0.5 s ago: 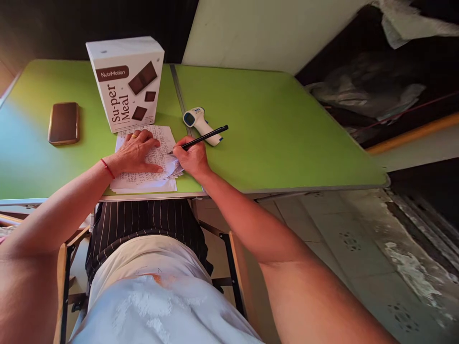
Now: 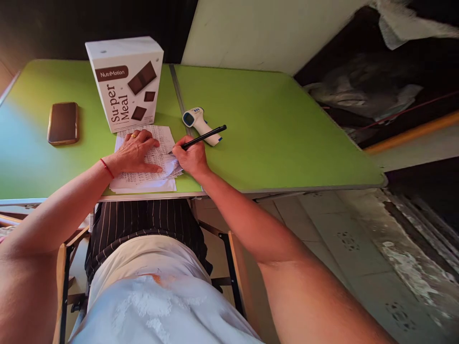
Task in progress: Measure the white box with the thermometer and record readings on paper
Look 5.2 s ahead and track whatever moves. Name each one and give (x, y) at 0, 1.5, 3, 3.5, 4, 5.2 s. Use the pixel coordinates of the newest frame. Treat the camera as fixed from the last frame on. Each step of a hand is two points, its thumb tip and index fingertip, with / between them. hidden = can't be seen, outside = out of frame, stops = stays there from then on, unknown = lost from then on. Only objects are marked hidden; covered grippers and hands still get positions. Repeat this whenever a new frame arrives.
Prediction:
white Super Meal box: (127, 86) hidden (145, 96) (145, 96) (145, 96) (147, 100)
white infrared thermometer: (200, 124) (196, 123) (163, 114) (163, 112) (163, 112) hidden
black pen: (199, 139) (186, 150) stops
right hand: (171, 147)/(177, 150) (187, 130)/(197, 130) (154, 121)/(149, 129) stops

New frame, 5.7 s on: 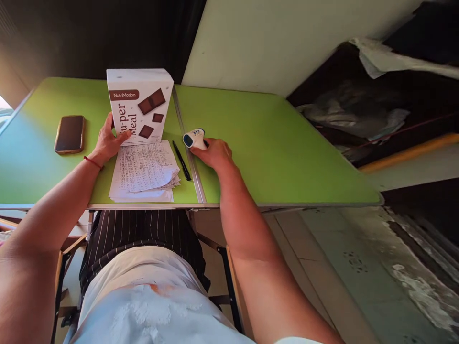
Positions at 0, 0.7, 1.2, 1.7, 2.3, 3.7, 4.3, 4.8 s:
black pen: (181, 161) (182, 152) (196, 154) (198, 160) (195, 161) (200, 158) stops
left hand: (134, 134)/(124, 117) (160, 164)/(158, 151) (165, 180)/(164, 160) stops
right hand: (190, 150)/(196, 148) (180, 153)/(175, 145) (190, 142)/(180, 149) (172, 165)/(175, 165) (170, 167)/(172, 167) (173, 164)/(175, 164) stops

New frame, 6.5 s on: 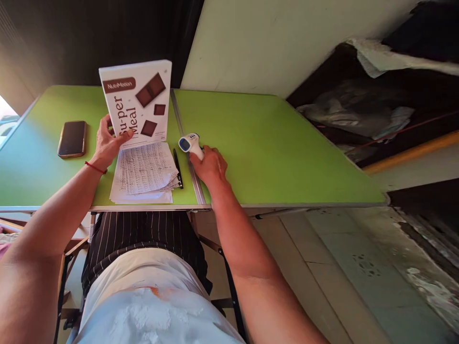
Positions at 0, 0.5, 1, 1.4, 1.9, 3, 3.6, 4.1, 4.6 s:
white Super Meal box: (138, 103) (143, 110) (150, 118) (152, 118) (152, 120) hidden (138, 129) (138, 128) (130, 118)
white infrared thermometer: (194, 146) (174, 154) (157, 153) (162, 162) (160, 163) (160, 180) (145, 178) (146, 177) (144, 171)
right hand: (191, 154)/(198, 151) (170, 156)/(169, 162) (150, 157)/(152, 164) (155, 164)/(157, 171) (153, 166)/(156, 170) (149, 183)/(150, 179) (139, 180)/(140, 177) (140, 180)/(141, 176) (137, 176)/(142, 178)

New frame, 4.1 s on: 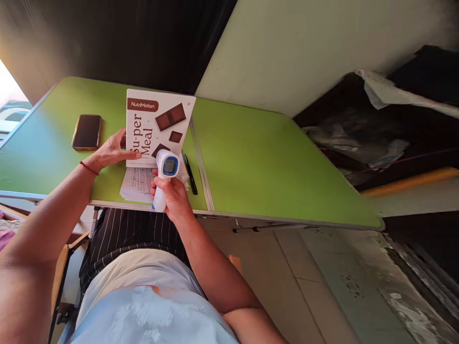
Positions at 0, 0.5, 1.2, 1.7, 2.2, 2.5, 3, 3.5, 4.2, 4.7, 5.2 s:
white Super Meal box: (158, 126) (154, 115) (155, 118) (147, 111) (141, 106) stops
white infrared thermometer: (164, 176) (164, 169) (166, 166) (216, 159) (228, 167) stops
black pen: (190, 174) (190, 174) (190, 174) (190, 174) (190, 174) (200, 166) (223, 167) (212, 173) (207, 174) (207, 173) (211, 173)
left hand: (142, 158)/(138, 137) (140, 148)/(138, 134) (142, 150)/(140, 131) unknown
right hand: (154, 178)/(153, 175) (152, 174)/(155, 177) (154, 170)/(157, 171) (209, 166)/(216, 160) (192, 168)/(197, 165) (196, 167)/(192, 159) (216, 156)/(201, 159) (185, 173)/(189, 173) stops

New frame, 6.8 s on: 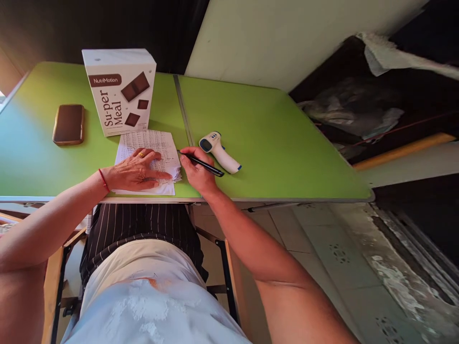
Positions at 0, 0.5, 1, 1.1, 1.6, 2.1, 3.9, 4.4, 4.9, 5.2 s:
white Super Meal box: (120, 93) (120, 93) (116, 87) (114, 84) (145, 114) (147, 113) hidden hidden (111, 91) (111, 91)
white infrared thermometer: (219, 152) (219, 152) (213, 147) (212, 146) (200, 154) (153, 165) (189, 148) (214, 148) (220, 153) (220, 153)
black pen: (201, 163) (184, 163) (184, 162) (184, 162) (184, 162) (184, 162) (184, 162) (184, 162) (184, 162) (192, 153)
right hand: (181, 157)/(179, 154) (193, 156)/(180, 148) (213, 157)/(219, 146) (209, 157)/(215, 153) (189, 166)/(181, 163) (147, 167)/(150, 173) (179, 155)/(183, 153) (208, 157)/(213, 154) (181, 157)/(183, 151) (190, 150)/(184, 141)

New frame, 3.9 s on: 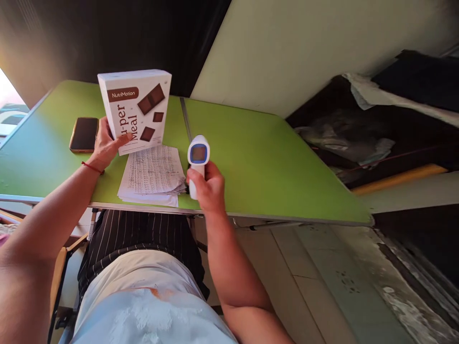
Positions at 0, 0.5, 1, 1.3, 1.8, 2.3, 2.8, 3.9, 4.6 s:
white infrared thermometer: (197, 162) (218, 164) (225, 169) stops
black pen: (189, 175) (189, 175) (189, 175) (197, 167) (214, 162) (209, 171) stops
right hand: (186, 168)/(189, 166) (212, 172)/(217, 170) (187, 170)/(188, 164) (196, 164)/(190, 155) (208, 150)/(191, 152) (182, 172)/(186, 173) stops

